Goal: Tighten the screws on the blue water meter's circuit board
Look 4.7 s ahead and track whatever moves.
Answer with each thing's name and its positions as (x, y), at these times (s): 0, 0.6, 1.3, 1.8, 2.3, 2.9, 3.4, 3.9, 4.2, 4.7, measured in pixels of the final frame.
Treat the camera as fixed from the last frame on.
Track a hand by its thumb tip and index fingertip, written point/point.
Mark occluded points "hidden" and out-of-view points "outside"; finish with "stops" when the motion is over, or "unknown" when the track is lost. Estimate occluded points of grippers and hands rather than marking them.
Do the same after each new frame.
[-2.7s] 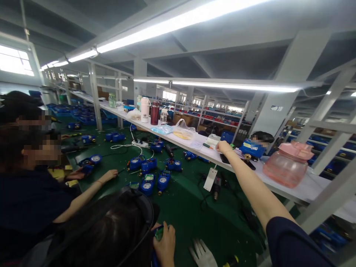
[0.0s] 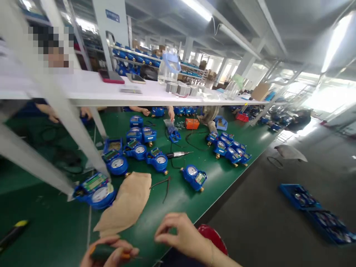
green and orange screwdriver: hidden hidden hidden (204, 175) (200, 176) (202, 179) (202, 179) (201, 174) (204, 182) hidden
right hand: (154, 238)/(156, 236) (208, 176)/(199, 164) (209, 183)/(203, 172) (206, 182)/(202, 172) (206, 183)/(201, 171) (206, 181)/(201, 172) stops

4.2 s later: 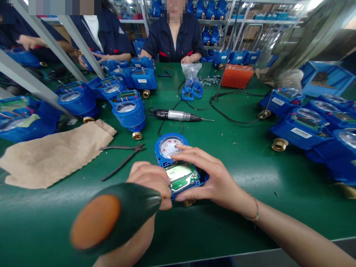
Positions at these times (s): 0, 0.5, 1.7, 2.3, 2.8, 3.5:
green and orange screwdriver: (122, 214) hidden (128, 183) (118, 187) (160, 168) hidden
right hand: (177, 204)/(172, 159) (178, 202)/(173, 162) (172, 205)/(170, 161) (171, 201)/(170, 165) stops

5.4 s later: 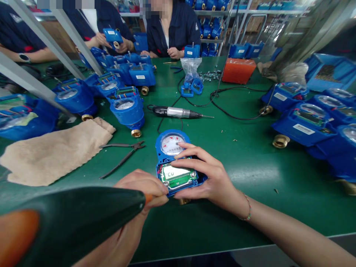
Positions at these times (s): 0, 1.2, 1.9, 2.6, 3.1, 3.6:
green and orange screwdriver: (89, 217) (69, 199) (113, 144) (154, 148) stops
blue water meter with open circuit board: (177, 165) (172, 165) (171, 167) (165, 165) stops
left hand: (154, 188)/(161, 195) (148, 184)/(152, 195) (127, 180)/(128, 166) (167, 193)/(153, 161) (168, 195)/(155, 163) (167, 192)/(154, 161)
right hand: (174, 198)/(172, 166) (171, 194)/(171, 170) (171, 197)/(167, 156) (166, 192)/(161, 156) (167, 192)/(164, 161) (166, 192)/(162, 162)

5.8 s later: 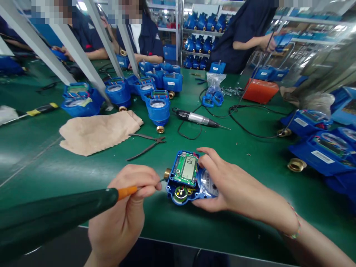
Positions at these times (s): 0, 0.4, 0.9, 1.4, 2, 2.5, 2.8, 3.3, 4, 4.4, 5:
green and orange screwdriver: (78, 210) (99, 194) (135, 191) (129, 182) (121, 218) (120, 226) (122, 231) (117, 157) (146, 147) (97, 207) (98, 139)
blue water meter with open circuit board: (193, 179) (190, 180) (188, 178) (190, 178) (191, 180) (190, 180) (191, 180) (190, 177) (188, 175) (189, 176) (186, 175)
left hand: (147, 182)/(158, 186) (157, 177)/(164, 181) (163, 172)/(170, 178) (167, 171)/(172, 178) (164, 175)/(172, 185) (160, 179)/(170, 188) (160, 182)/(171, 189) (162, 167)/(164, 175) (163, 165)/(166, 172) (159, 175)/(165, 181) (151, 164)/(152, 169)
right hand: (196, 203)/(196, 169) (195, 202)/(192, 165) (179, 198)/(179, 145) (179, 184)/(180, 154) (179, 187)/(181, 154) (179, 187)/(179, 155) (179, 188)/(180, 155) (178, 184)/(179, 153) (178, 181)/(178, 151) (178, 184)/(178, 152) (177, 184)/(176, 152)

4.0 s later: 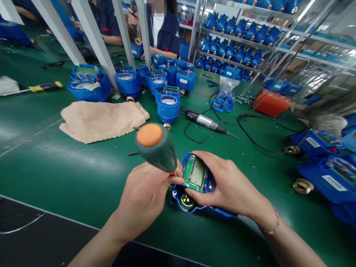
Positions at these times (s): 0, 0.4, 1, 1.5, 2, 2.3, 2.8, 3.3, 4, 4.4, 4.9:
green and orange screwdriver: (159, 148) (99, 215) (108, 132) (89, 136) (86, 173) (86, 176) (87, 180) (85, 181) (86, 172) (73, 187) hidden
blue water meter with open circuit board: (199, 185) (200, 187) (197, 185) (192, 187) (188, 184) (185, 182) (184, 180) (184, 180) (188, 184) (191, 192) (189, 190)
left hand: (175, 171)/(179, 181) (168, 181)/(177, 192) (162, 168)/(164, 175) (157, 170)/(157, 176) (140, 172)/(144, 172) (141, 173)/(143, 172) (143, 173)/(145, 171) (141, 173)/(145, 172) (144, 172)/(145, 171) (147, 182)/(147, 186) (149, 206)/(161, 204)
right hand: (188, 190)/(190, 156) (188, 194)/(190, 157) (185, 194)/(187, 157) (181, 194)/(183, 157) (186, 202)/(181, 151) (182, 197)/(180, 152) (183, 194)/(180, 153) (183, 195)/(180, 152) (186, 196)/(188, 142) (184, 209)/(188, 146) (183, 220)/(184, 156)

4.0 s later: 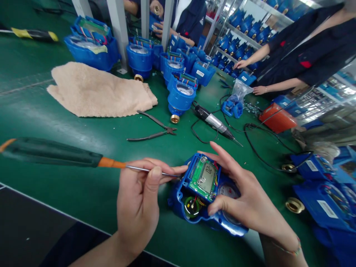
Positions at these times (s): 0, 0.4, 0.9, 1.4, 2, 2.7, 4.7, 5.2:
green and orange screwdriver: (83, 158) (65, 183) hidden hidden (135, 132) outside hidden hidden
blue water meter with open circuit board: (207, 193) (213, 205) (207, 200) (207, 191) (213, 202) (214, 200) (229, 191) (238, 192)
left hand: (157, 170)/(159, 169) (165, 186)/(170, 194) (166, 219)/(179, 217) (183, 193)/(185, 199) (190, 186)/(191, 198) (182, 189)/(187, 205) unknown
right hand: (201, 206)/(212, 143) (200, 223)/(213, 148) (194, 234)/(206, 159) (197, 219)/(203, 156) (199, 210)/(206, 159) (199, 200)/(206, 159) (223, 180)/(212, 157) (233, 187)/(224, 172)

